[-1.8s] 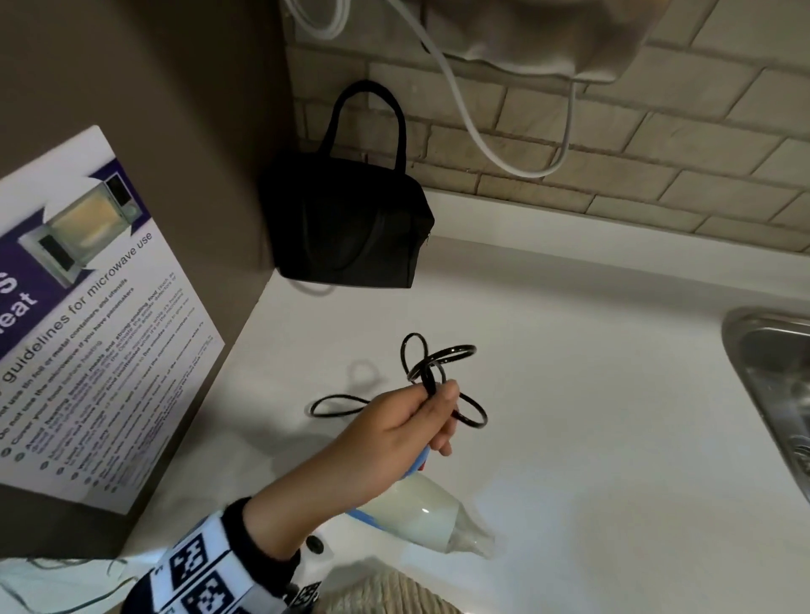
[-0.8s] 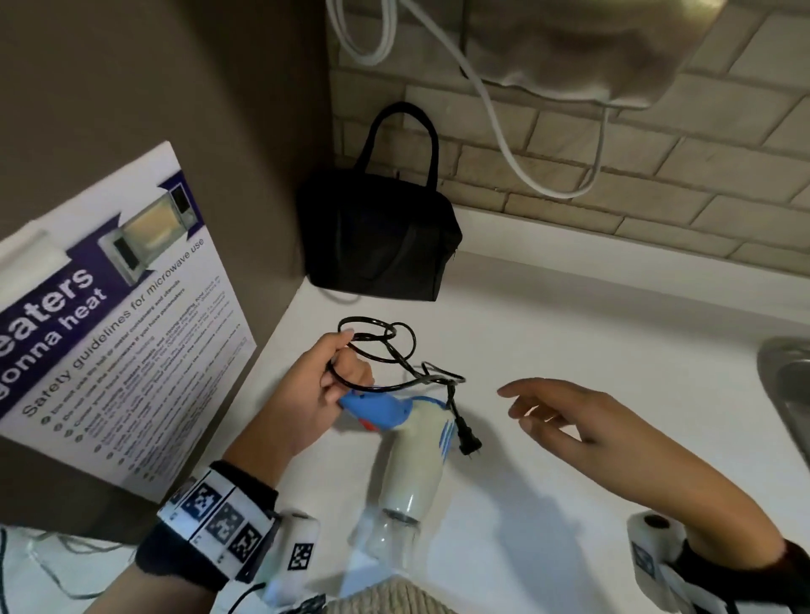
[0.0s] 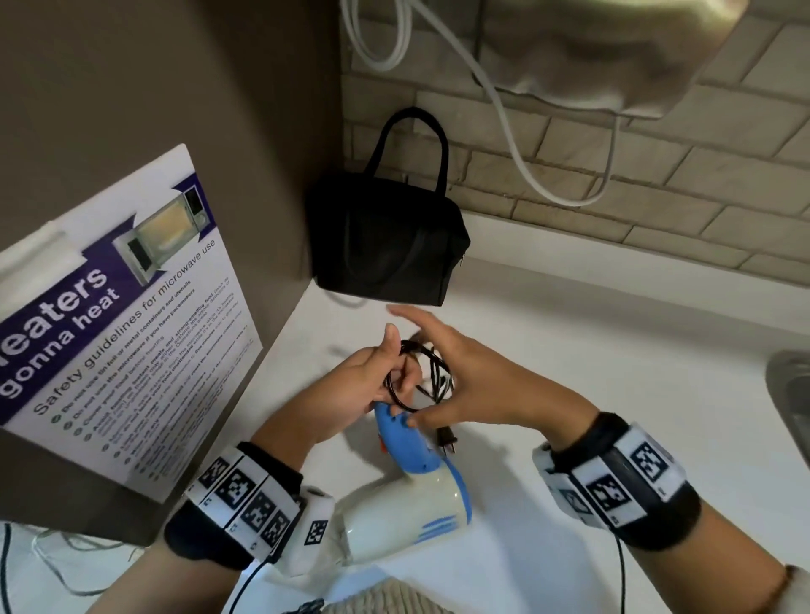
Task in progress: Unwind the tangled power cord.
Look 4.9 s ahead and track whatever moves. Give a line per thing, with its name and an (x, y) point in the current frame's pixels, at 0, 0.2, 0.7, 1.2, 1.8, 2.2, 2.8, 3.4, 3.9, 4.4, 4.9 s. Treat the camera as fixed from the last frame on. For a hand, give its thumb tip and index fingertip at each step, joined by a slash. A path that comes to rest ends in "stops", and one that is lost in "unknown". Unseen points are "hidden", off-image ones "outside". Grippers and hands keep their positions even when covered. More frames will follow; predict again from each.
white and blue hair dryer: (402, 506) (399, 511) (401, 510) (407, 521) (408, 522) (409, 523) (396, 519) (385, 505) (374, 494) (380, 496) (380, 496)
black power cord with plug: (425, 376) (430, 368) (432, 366) (462, 399) (459, 389) (487, 442) (515, 427) (522, 426) (518, 417) (490, 430) (481, 426)
left hand: (392, 325)/(405, 392) (388, 342)/(395, 381) (376, 349)/(389, 370) (397, 360)/(413, 381) (402, 358)/(424, 387) (401, 372)/(420, 394) (350, 358)/(362, 383) (310, 364)/(318, 379) (308, 383)/(319, 386) (446, 337)/(440, 346) (410, 316)/(428, 329)
right hand: (412, 418)/(390, 311) (430, 383)/(400, 345) (452, 391)/(433, 328) (416, 336)/(403, 333) (449, 302)/(432, 300) (401, 368)/(412, 381) (477, 350)/(497, 383) (496, 361)/(507, 386) (486, 347)/(493, 371) (442, 339)/(437, 368) (435, 367)/(417, 361)

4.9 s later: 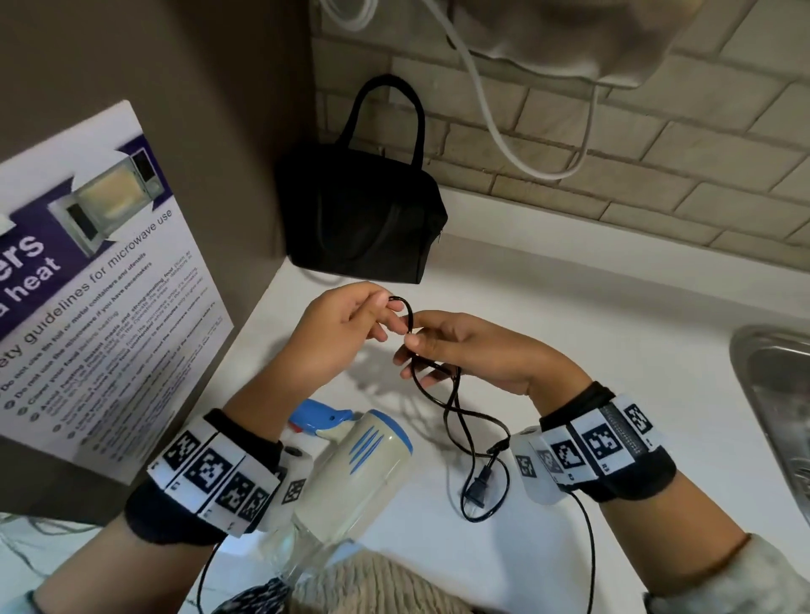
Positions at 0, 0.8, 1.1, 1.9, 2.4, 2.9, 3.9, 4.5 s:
black power cord with plug: (453, 399) (420, 335) (420, 339) (456, 367) (438, 347) (439, 339) (424, 332) (428, 325)
left hand: (382, 290)/(401, 304) (260, 301)/(275, 306) (232, 301)/(245, 308) (408, 328)/(430, 319) (346, 261)/(360, 294) (369, 309)/(384, 312) (365, 334)/(374, 347) (373, 307)/(376, 320)
right hand: (407, 341)/(390, 336) (459, 335)/(469, 366) (476, 341)/(485, 367) (440, 318)/(447, 353) (462, 333)/(442, 364) (484, 338)/(466, 316) (523, 328)/(512, 335) (485, 364)/(459, 370)

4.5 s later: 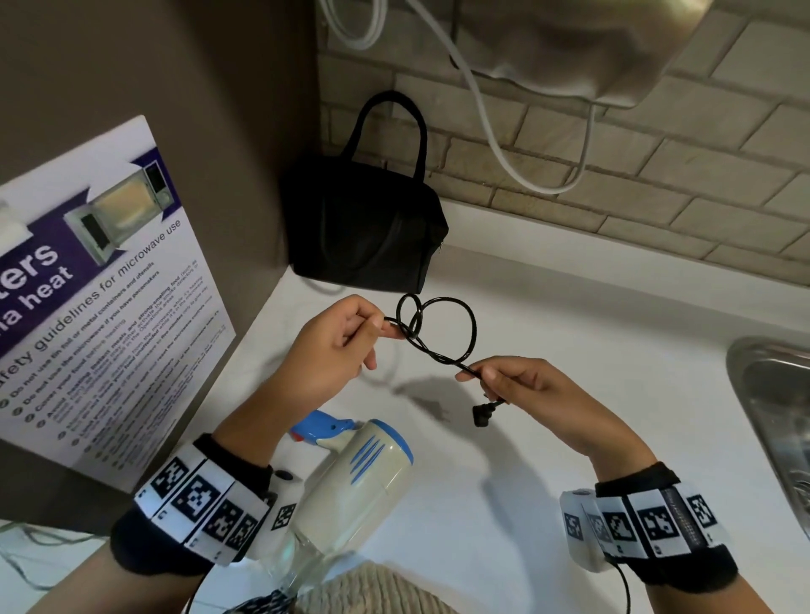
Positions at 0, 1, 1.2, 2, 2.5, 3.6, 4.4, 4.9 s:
black power cord with plug: (430, 335) (426, 341) (433, 340) (426, 340) (395, 334) (411, 351) (385, 337) (397, 341)
left hand: (376, 317)/(379, 330) (387, 348)/(397, 358) (378, 350)/(390, 360) (384, 328)/(396, 357) (355, 307)/(370, 325) (390, 343)/(385, 368) (322, 303)/(344, 325) (361, 285)/(376, 316)
right hand: (485, 374)/(460, 380) (501, 329)/(484, 334) (519, 319)/(501, 325) (484, 343)/(467, 353) (468, 409)/(469, 399) (454, 352)/(444, 317) (534, 362)/(524, 360) (472, 409)/(470, 406)

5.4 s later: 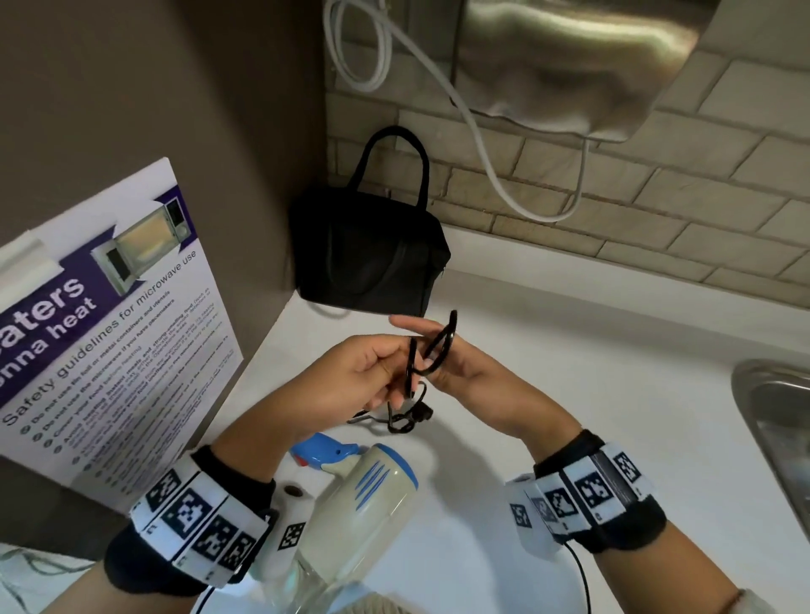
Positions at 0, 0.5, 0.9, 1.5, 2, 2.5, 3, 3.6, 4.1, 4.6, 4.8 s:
black power cord with plug: (418, 370) (429, 399) (418, 344) (384, 377) (376, 358) (381, 355) (372, 366) (415, 401) (404, 380) stops
left hand: (404, 353)/(432, 381) (398, 369)/(397, 402) (326, 331)/(337, 348) (351, 298)/(360, 332) (337, 273)/(355, 313) (282, 212)/(302, 259) (243, 266)/(266, 299) (430, 350)/(431, 317) (325, 298)/(345, 317) (391, 322)/(392, 350) (369, 324)/(383, 341)
right hand: (419, 365)/(395, 321) (413, 334)/(398, 373) (492, 321)/(478, 335) (451, 305)/(435, 274) (425, 323)/(413, 327) (452, 342)/(448, 349) (490, 363)/(484, 371) (441, 327)/(441, 350) (469, 357)/(476, 384) (446, 355)/(437, 380) (465, 359)/(446, 369)

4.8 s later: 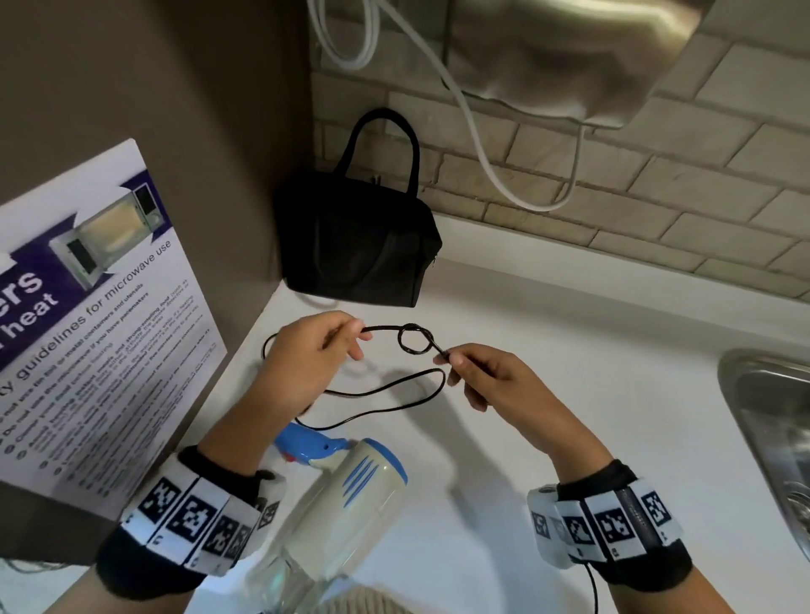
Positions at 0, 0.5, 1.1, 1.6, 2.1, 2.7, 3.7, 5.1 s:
black power cord with plug: (399, 373) (378, 374) (325, 363) (383, 357) (392, 362) stops
left hand: (356, 317)/(371, 335) (370, 323)/(390, 326) (403, 344)/(427, 356) (375, 335)/(378, 335) (386, 347)/(399, 339) (378, 343)/(386, 341) (387, 346)/(403, 352) (391, 347)/(394, 352)
right hand: (455, 354)/(436, 364) (451, 372)/(431, 347) (408, 394)/(388, 369) (438, 355)/(424, 340) (398, 381)/(386, 363) (406, 374)/(397, 350) (410, 381)/(412, 367) (451, 374)/(417, 345)

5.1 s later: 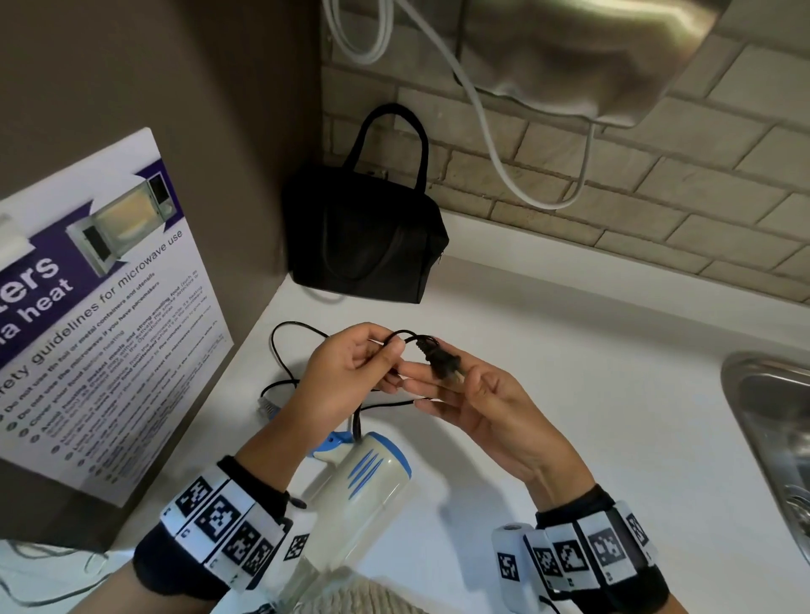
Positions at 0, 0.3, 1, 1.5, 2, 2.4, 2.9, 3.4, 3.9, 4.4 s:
black power cord with plug: (399, 361) (402, 367) (404, 360) (402, 357) (400, 356) (398, 357) (398, 359) (415, 381) (406, 375) (406, 382)
left hand: (399, 342)/(401, 346) (400, 342)/(402, 346) (413, 345)/(414, 355) (428, 370)/(416, 363) (441, 393)/(411, 370) (427, 380)/(401, 372) (425, 370)/(391, 370) (433, 376)/(418, 385) (393, 338)/(403, 345) (388, 295)/(410, 320)
right hand: (460, 369)/(425, 340) (460, 370)/(428, 351) (444, 377)/(435, 357) (435, 371)/(438, 365) (436, 361)/(436, 360) (435, 362)/(435, 364) (437, 371)/(437, 351) (453, 348)/(425, 338) (494, 354)/(486, 336) (483, 367)/(463, 335)

